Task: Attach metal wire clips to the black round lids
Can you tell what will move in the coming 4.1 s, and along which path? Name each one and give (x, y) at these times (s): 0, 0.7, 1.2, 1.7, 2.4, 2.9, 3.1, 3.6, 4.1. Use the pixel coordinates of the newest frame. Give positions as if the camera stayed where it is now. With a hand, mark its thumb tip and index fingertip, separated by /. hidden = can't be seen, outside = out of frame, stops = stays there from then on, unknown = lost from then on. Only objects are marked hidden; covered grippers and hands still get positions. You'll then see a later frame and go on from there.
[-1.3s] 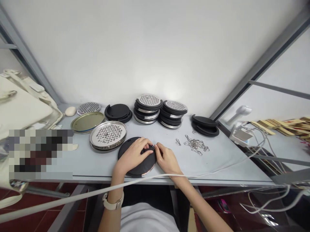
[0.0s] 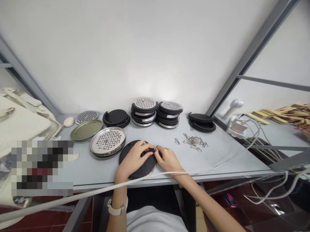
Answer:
left hand: (152, 152)/(156, 148) (152, 152)/(156, 150) (152, 152)/(156, 150) (151, 152)/(156, 150) (151, 152)/(153, 141) (152, 152)/(156, 147) stops

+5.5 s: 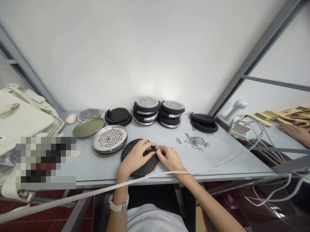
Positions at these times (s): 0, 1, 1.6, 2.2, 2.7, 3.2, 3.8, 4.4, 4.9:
right hand: (158, 149)/(161, 158) (157, 148)/(159, 158) (157, 148)/(159, 155) (157, 148)/(159, 156) stops

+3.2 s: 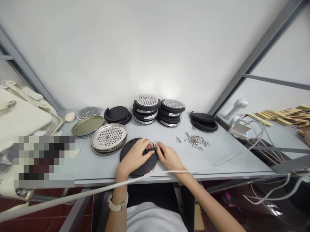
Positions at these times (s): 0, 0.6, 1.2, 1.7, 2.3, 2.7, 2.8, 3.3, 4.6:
left hand: (153, 151)/(154, 150) (154, 150)/(158, 146) stops

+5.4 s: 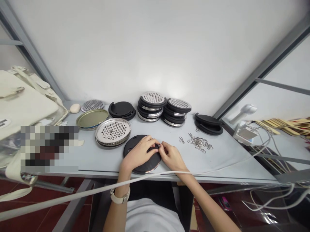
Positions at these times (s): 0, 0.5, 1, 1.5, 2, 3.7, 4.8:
right hand: (160, 146)/(163, 153) (160, 146)/(162, 152) (160, 147)/(161, 153) (160, 146)/(162, 154) (160, 146)/(163, 153) (160, 145)/(162, 153) (160, 145)/(158, 149)

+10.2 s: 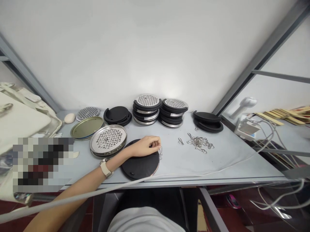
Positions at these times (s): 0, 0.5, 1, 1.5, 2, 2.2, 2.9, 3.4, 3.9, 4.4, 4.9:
left hand: (161, 147)/(159, 149) (161, 147)/(159, 149) (162, 145)/(160, 147) (163, 147)/(160, 149) (159, 150)/(155, 148) (157, 157)/(154, 149) (155, 154)/(153, 150) (155, 154)/(152, 149) (156, 154)/(152, 150) (157, 153)/(152, 150) (155, 153)/(150, 151)

